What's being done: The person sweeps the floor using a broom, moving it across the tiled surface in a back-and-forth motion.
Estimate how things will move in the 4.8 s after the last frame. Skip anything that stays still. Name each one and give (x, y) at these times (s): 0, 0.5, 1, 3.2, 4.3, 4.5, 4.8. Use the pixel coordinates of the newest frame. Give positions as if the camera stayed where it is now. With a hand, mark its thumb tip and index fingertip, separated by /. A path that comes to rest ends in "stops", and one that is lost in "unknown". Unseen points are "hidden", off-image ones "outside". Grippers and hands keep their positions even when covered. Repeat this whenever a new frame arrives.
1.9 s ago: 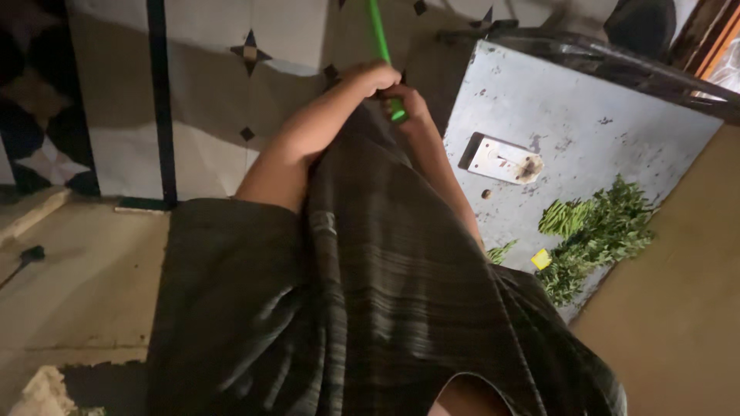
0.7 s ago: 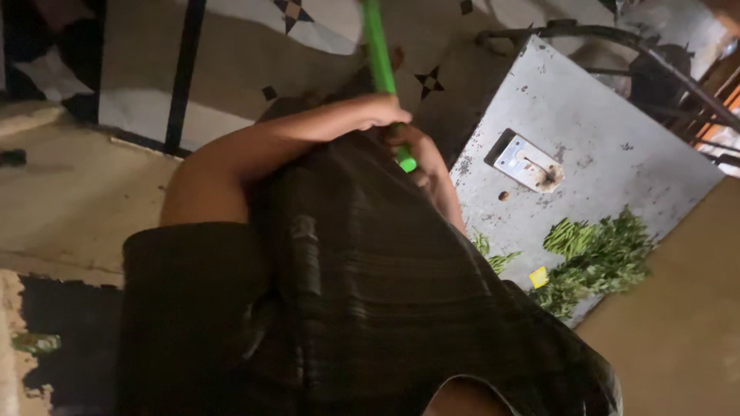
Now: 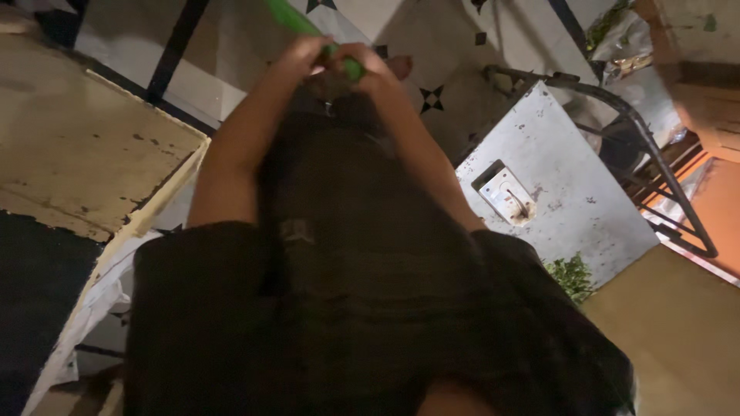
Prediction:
green-handled broom: (291, 18) (428, 25) (288, 60) (483, 135) (507, 99) (518, 110) (456, 123)
left hand: (335, 25)/(339, 35) (431, 63)/(430, 63) (356, 104)/(361, 107) (490, 153)/(483, 151) (516, 134)/(505, 128) (508, 159)/(504, 152) (475, 196)/(468, 180)
right hand: (337, 55)/(335, 54) (420, 68)/(417, 69) (356, 119)/(350, 112) (485, 177)/(492, 169) (510, 109)/(502, 107) (508, 118)/(498, 116) (480, 153)/(465, 156)

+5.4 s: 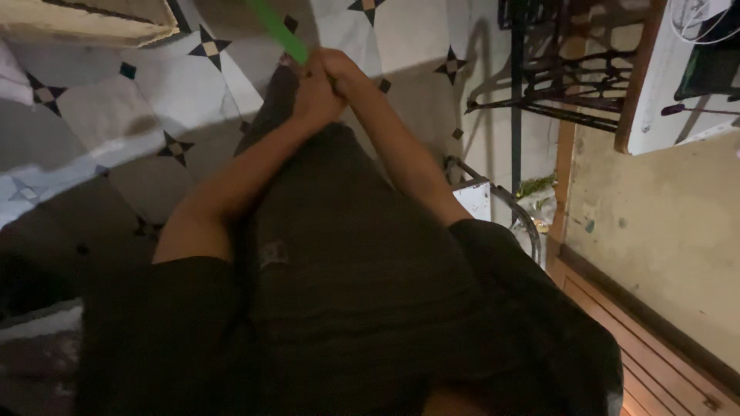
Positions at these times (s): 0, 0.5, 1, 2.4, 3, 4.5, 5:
green-handled broom: (275, 27) (386, 32) (440, 64) (442, 49) (351, 25) (398, 64) outside
left hand: (348, 87)/(312, 48) (390, 106)/(410, 72) (417, 139)/(429, 122) (429, 92)/(415, 93) (382, 143)/(378, 128) (403, 183)/(421, 161) (282, 47)/(264, 9)
right hand: (312, 57)/(306, 62) (398, 89)/(386, 92) (421, 124)/(414, 128) (401, 73)/(390, 74) (388, 108)/(379, 110) (403, 157)/(398, 159) outside/(249, 8)

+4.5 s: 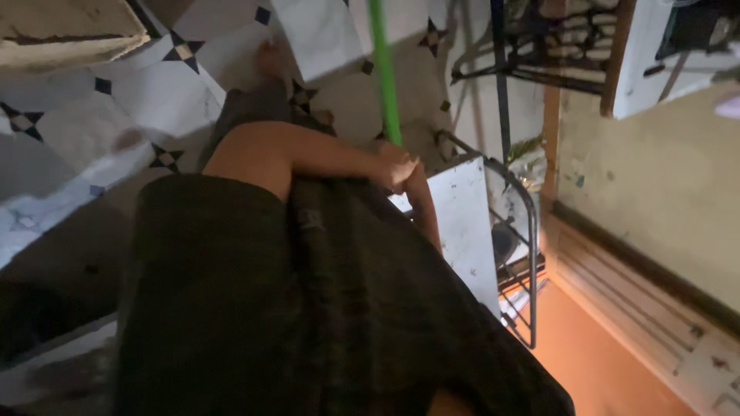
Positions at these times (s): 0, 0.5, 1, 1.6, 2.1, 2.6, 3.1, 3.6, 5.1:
green-handled broom: (383, 64) outside outside outside outside outside outside outside outside
left hand: (402, 179)/(416, 155) (270, 68)/(246, 30) (280, 5)/outside (318, 39)/(331, 46) outside outside outside outside outside
right hand: (399, 155)/(394, 156) (228, 18)/(229, 30) outside (316, 7)/(300, 22) outside outside outside outside outside

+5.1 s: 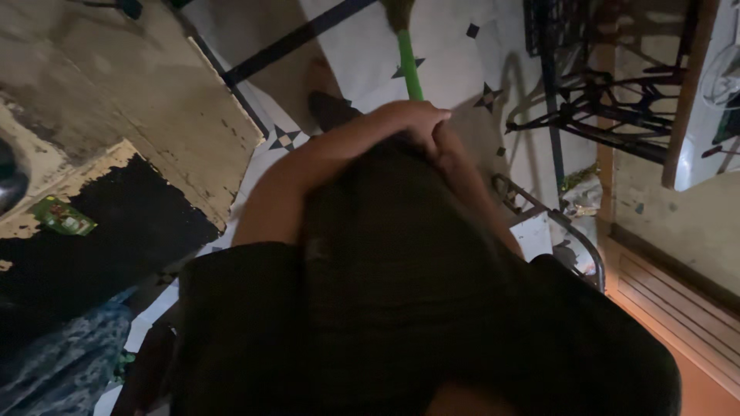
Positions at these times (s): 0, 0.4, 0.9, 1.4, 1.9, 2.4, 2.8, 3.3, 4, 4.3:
green-handled broom: (408, 60) (362, 56) (298, 71) (408, 74) (363, 87) (342, 109) (435, 120) (436, 136) (379, 139) (444, 141)
left hand: (434, 157)/(442, 118) (439, 154)/(424, 111) (389, 127)/(378, 103) (445, 171)/(431, 145) (435, 171)/(419, 147) (423, 163)/(407, 146) (461, 204)/(454, 185) (463, 212)/(462, 198) (443, 198)/(432, 180) (463, 214)/(462, 205)
right hand: (427, 129)/(422, 126) (410, 117)/(407, 120) (355, 106)/(346, 96) (435, 139)/(431, 132) (410, 134)/(416, 132) (392, 146)/(391, 137) (448, 186)/(449, 180) (453, 187)/(453, 181) (420, 171)/(417, 168) (450, 197)/(448, 195)

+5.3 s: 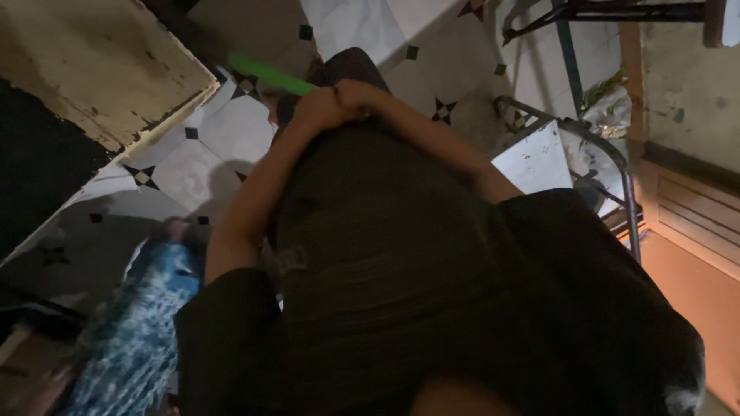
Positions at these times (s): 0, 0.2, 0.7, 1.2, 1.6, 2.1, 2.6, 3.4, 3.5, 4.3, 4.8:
green-handled broom: (266, 74) (285, 52) (405, 35) (390, 25) outside outside outside outside outside outside outside
left hand: (369, 116)/(345, 103) (386, 107)/(363, 90) (434, 134)/(430, 113) (415, 127)/(409, 107) (411, 93)/(407, 75) (408, 28)/outside outside outside outside outside outside
right hand: (333, 98)/(335, 100) (355, 88)/(356, 90) (420, 117)/(422, 121) (408, 100)/(408, 101) (403, 67)/(399, 67) outside outside outside outside outside outside

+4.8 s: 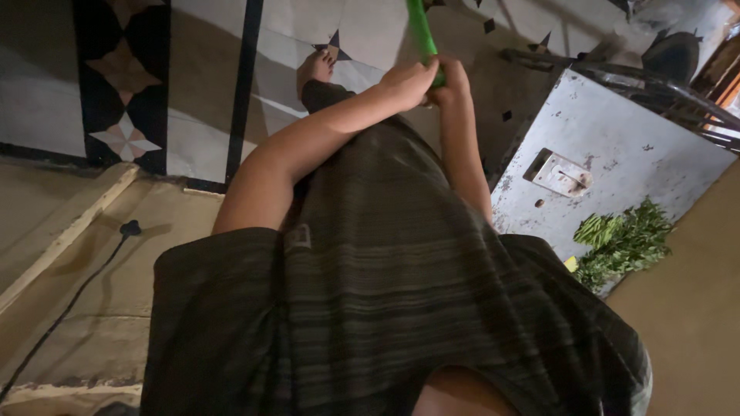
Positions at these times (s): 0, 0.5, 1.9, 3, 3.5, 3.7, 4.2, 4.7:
green-handled broom: (421, 28) (463, 51) (435, 145) (526, 142) (520, 154) (551, 136) (551, 133) (572, 114)
left hand: (424, 97)/(432, 60) (443, 120)/(449, 105) (439, 196)/(438, 191) (533, 194)/(529, 184) (580, 212)/(557, 197) (574, 186)/(559, 171) (558, 175)/(548, 169) (562, 135)/(563, 132)
right hand: (437, 54)/(428, 58) (461, 90)/(455, 89) (441, 162)/(434, 164) (521, 172)/(520, 162) (550, 179)/(541, 175) (561, 156)/(550, 152) (551, 146)/(546, 148) (563, 112)/(556, 111)

